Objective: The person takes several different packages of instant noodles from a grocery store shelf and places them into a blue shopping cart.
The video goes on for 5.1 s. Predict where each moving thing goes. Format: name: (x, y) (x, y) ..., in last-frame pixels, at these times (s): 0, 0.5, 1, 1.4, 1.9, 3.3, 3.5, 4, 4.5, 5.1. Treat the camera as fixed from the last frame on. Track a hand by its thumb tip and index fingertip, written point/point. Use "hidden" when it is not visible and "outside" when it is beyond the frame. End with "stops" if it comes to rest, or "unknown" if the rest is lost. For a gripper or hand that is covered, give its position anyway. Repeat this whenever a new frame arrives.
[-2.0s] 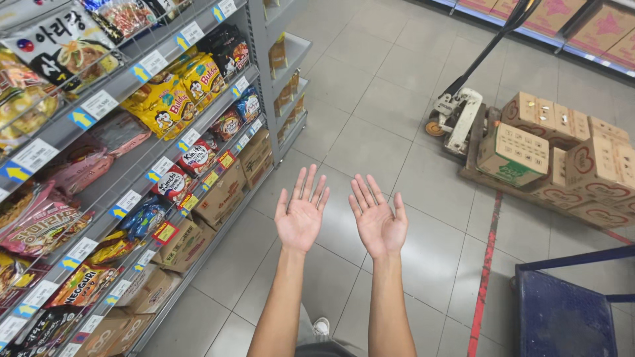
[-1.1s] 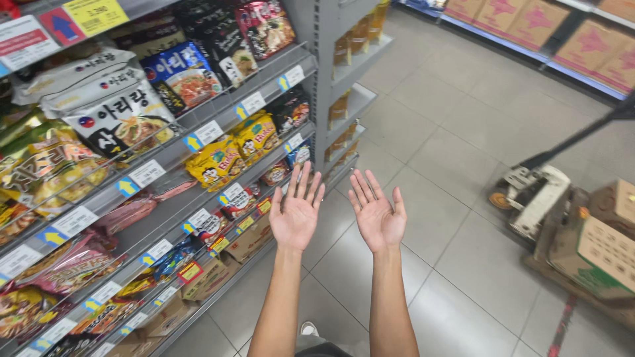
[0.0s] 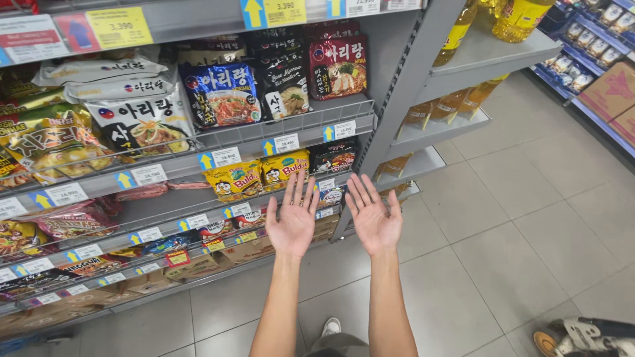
black rice noodle packet: (284, 87) (284, 87) (284, 87) (288, 89) (296, 85) (32, 338) outside outside outside outside
left hand: (271, 196)/(292, 173) (282, 191)/(299, 167) (278, 141)/(274, 116) (289, 99)/(259, 93) (289, 99)/(272, 78) outside outside outside outside outside
right hand: (394, 190)/(364, 175) (397, 178)/(367, 165) (369, 130)/(343, 119) (318, 88)/(320, 79) (313, 97)/(320, 77) (66, 307)/(33, 315) outside outside outside outside

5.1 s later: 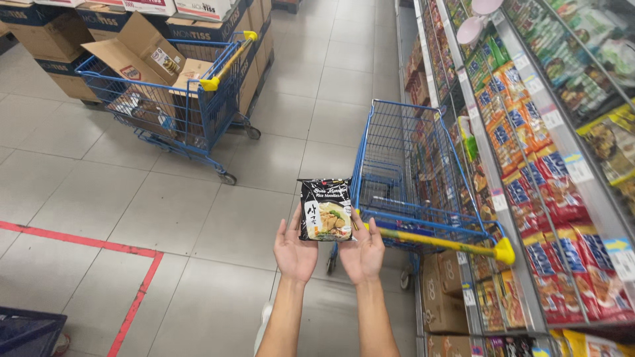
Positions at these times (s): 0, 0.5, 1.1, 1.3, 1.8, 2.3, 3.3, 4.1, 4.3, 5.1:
black rice noodle packet: (325, 209) (314, 145) (338, 98) (361, 92) (411, 101) (423, 139) (412, 198) (409, 211) stops
left hand: (284, 222)/(302, 204) (281, 150)/(295, 141) (310, 93)/(325, 91) (333, 86)/(348, 86) (387, 89)/(400, 92) (417, 118)/(421, 128) (414, 192)/(410, 197) (408, 208)/(405, 210) (405, 202)/(403, 205) (458, 135)/(464, 153)
right hand: (371, 221)/(350, 207) (351, 152)/(335, 145) (366, 109)/(356, 103) (387, 104)/(377, 98) (432, 114)/(425, 112) (432, 150)/(427, 156) (410, 195)/(404, 206) (407, 204)/(411, 215) (407, 206)/(409, 215) (449, 184)/(455, 183)

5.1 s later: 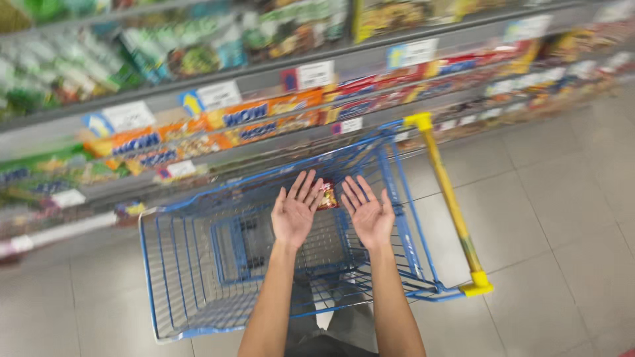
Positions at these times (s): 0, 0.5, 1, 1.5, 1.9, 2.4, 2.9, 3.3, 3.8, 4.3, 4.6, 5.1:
left hand: (281, 188)/(304, 173) (429, 182)/(459, 176) (587, 221)/(620, 221) outside outside outside outside outside outside outside outside outside
right hand: (386, 188)/(358, 176) (566, 259)/(527, 219) outside outside outside outside outside outside outside outside outside outside

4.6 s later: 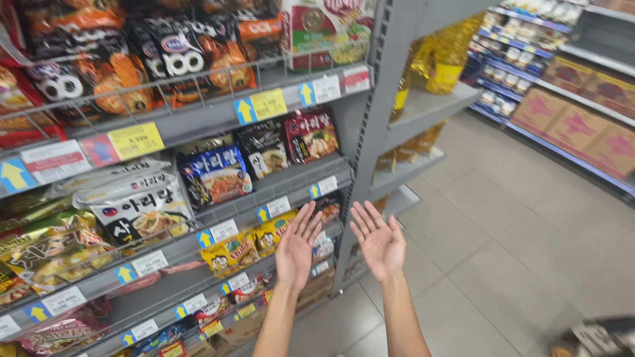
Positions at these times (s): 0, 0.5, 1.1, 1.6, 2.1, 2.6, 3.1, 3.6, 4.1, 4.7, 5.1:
red Arirang noodle packet: (312, 136) (319, 140) (316, 139) (321, 150) (269, 210) (148, 347) outside outside hidden hidden hidden
left hand: (289, 223)/(307, 204) (316, 151)/(301, 149) (324, 145)/(301, 148) (316, 156)/(300, 145) (258, 225)/(236, 219) outside outside outside unknown
right hand: (393, 215)/(366, 202) (356, 144)/(348, 138) (331, 132)/(338, 128) (349, 153)/(351, 141) (308, 196)/(303, 180) (202, 300)/(172, 303) outside outside unknown

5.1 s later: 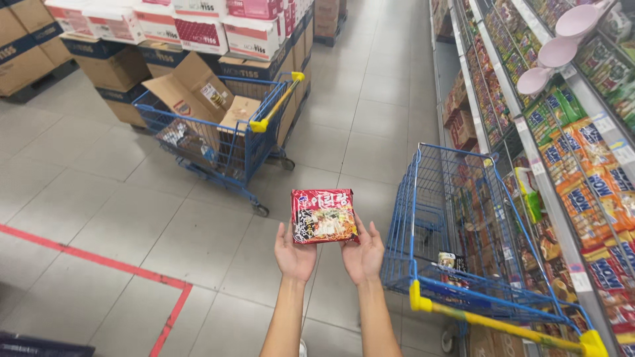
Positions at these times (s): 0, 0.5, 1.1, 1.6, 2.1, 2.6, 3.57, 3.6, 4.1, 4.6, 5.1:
red Arirang noodle packet: (323, 216) (337, 180) (394, 151) (445, 172) (481, 210) (463, 248) (453, 282) (453, 283) (455, 284) (461, 286) (461, 286)
left hand: (284, 225)/(295, 213) (301, 176)/(313, 172) (364, 140)/(375, 139) (419, 151)/(431, 155) (476, 180)/(479, 187) (470, 227)/(478, 228) (454, 267)/(460, 269) (452, 268)/(459, 269) (452, 273)/(459, 270) (461, 264)/(465, 261) (500, 215)/(502, 228)
right hand: (371, 224)/(353, 213) (377, 187)/(363, 180) (432, 157)/(419, 151) (482, 183)/(472, 177) (501, 219)/(503, 222) (473, 257)/(463, 252) (468, 279)/(464, 283) (467, 281)/(464, 284) (472, 280)/(471, 294) (468, 281)/(467, 293) (512, 264)/(506, 262)

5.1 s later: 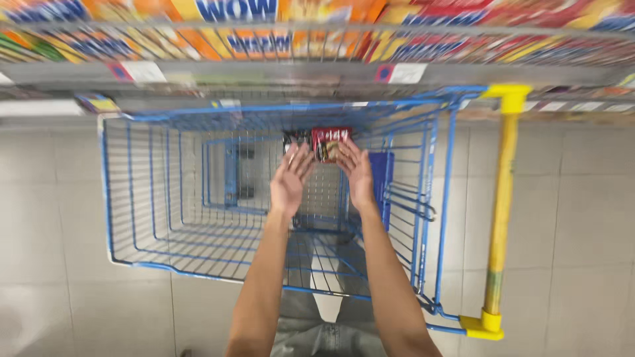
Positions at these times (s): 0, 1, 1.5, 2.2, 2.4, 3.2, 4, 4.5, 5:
left hand: (284, 156)/(296, 142) (601, 283)/outside outside outside outside outside outside outside unknown
right hand: (369, 149)/(347, 138) outside outside outside outside outside outside outside outside

